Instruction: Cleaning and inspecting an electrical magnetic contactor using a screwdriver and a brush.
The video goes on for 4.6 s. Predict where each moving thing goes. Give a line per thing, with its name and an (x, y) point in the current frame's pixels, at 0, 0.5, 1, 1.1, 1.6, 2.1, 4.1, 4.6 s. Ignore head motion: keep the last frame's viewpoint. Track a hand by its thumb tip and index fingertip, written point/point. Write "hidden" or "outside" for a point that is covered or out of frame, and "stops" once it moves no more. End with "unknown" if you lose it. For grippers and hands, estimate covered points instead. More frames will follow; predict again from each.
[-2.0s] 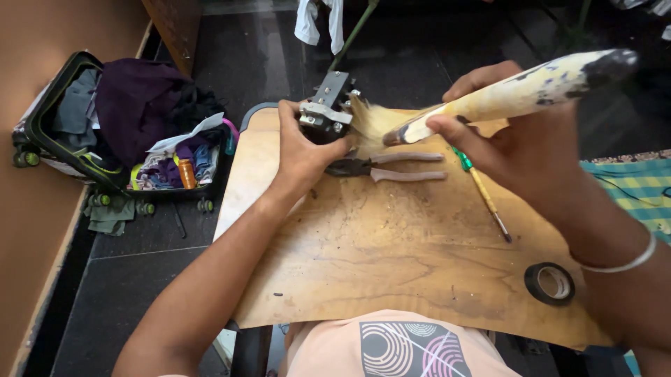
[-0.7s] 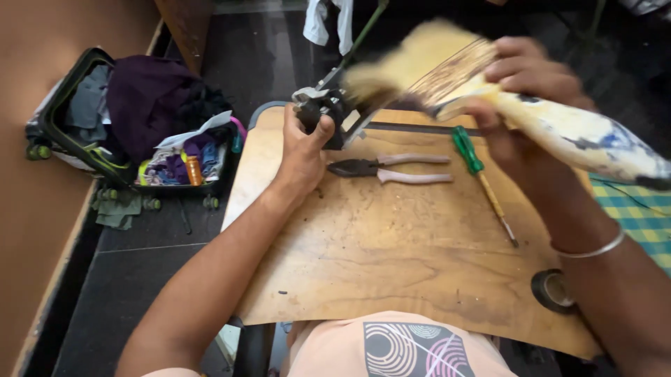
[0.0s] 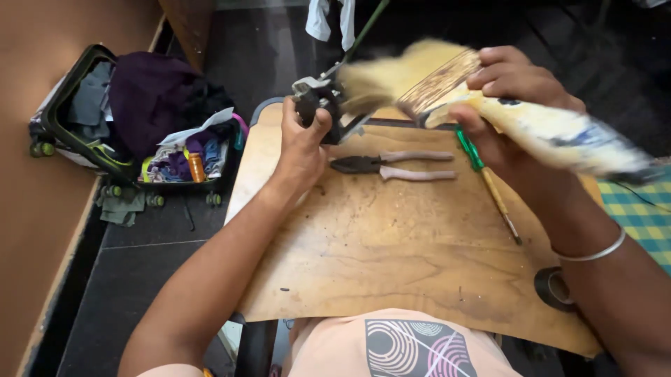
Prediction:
black magnetic contactor: (328, 107) (329, 115) (382, 141) (379, 137) (370, 128) (367, 123) (411, 192) (409, 178)
wide paintbrush with white handle: (482, 105) (479, 105) (490, 62) (514, 30) (569, 26) (548, 66) (477, 59) (499, 76)
left hand: (320, 115)/(318, 90) (358, 118)/(317, 104) (394, 165)/(358, 125) (394, 163)/(359, 121) (378, 164)/(349, 118) (373, 153)/(350, 108) (392, 191)/(397, 217) (389, 179)/(402, 207)
right hand: (460, 118)/(498, 93) (459, 117)/(509, 90) (445, 80)/(492, 46) (474, 80)/(520, 41) (534, 77)/(561, 58) (511, 115)/(553, 81) outside/(528, 18) unknown

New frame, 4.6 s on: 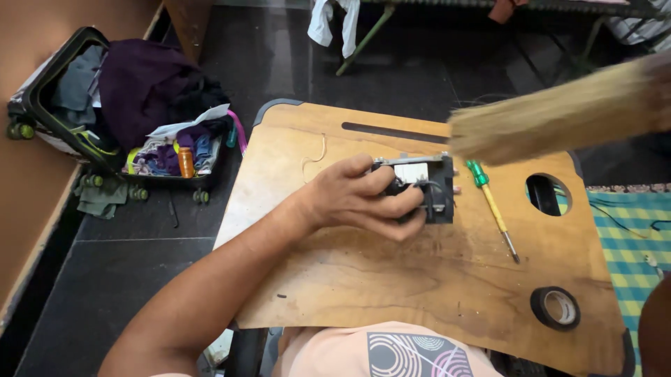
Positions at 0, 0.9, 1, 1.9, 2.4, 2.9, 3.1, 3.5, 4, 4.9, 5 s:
black magnetic contactor: (417, 188) (415, 180) (417, 185) (434, 223) (434, 226) (416, 181) (394, 140) (364, 121) (338, 98) (310, 85) (307, 85)
wide paintbrush with white handle: (512, 98) (563, 140) (538, 117) (524, 99) (595, 112) (612, 105) (621, 140) (564, 153) (577, 150) (426, 175) (412, 166)
left hand: (396, 188)/(409, 217) (396, 183)/(415, 206) (395, 182)/(417, 210) (407, 230)/(416, 254) (410, 232)/(421, 257) (406, 192)/(410, 201) (398, 175)/(383, 115) (372, 145)/(347, 100) (347, 115)/(318, 90) (325, 92)/(292, 71) (321, 90)/(288, 69)

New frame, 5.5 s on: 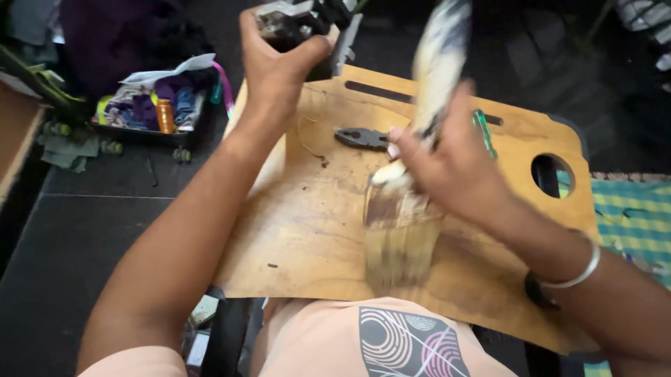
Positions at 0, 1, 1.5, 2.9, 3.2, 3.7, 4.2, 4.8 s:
black magnetic contactor: (311, 31) (300, 19) (304, 22) (312, 21) (328, 23) (440, 139) (473, 262) (457, 256)
wide paintbrush with white handle: (414, 168) (534, 23) (610, 130) (518, 59) (618, 77) (570, 154) (563, 167) (567, 149)
left hand: (325, 42)/(284, 10) (314, 25)/outside (318, 29)/outside (327, 33)/outside (341, 49)/(304, 3) (440, 177)/(433, 105) (465, 305)/(467, 226) (458, 196)/(464, 149)
right hand: (401, 129)/(429, 86) outside (612, 62)/(610, 42) outside outside (552, 118)/(567, 102) (544, 132)/(563, 103) (511, 157)/(528, 156)

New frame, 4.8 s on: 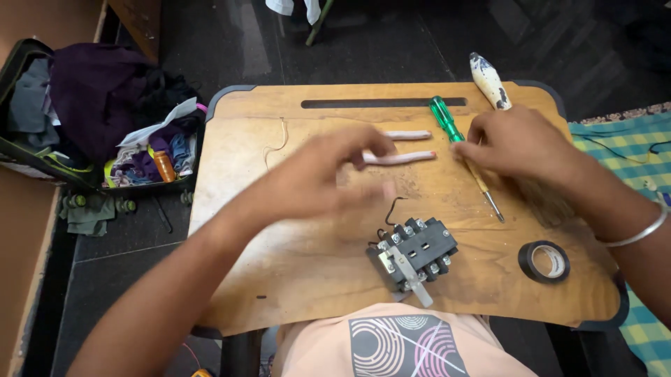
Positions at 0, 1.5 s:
green-handled screwdriver: (465, 157) (484, 152)
pliers with pale pink handles: (388, 149) (404, 143)
left hand: (388, 203)/(389, 155) (403, 150)/(412, 118)
right hand: (458, 145)/(476, 139) (456, 123)/(462, 116)

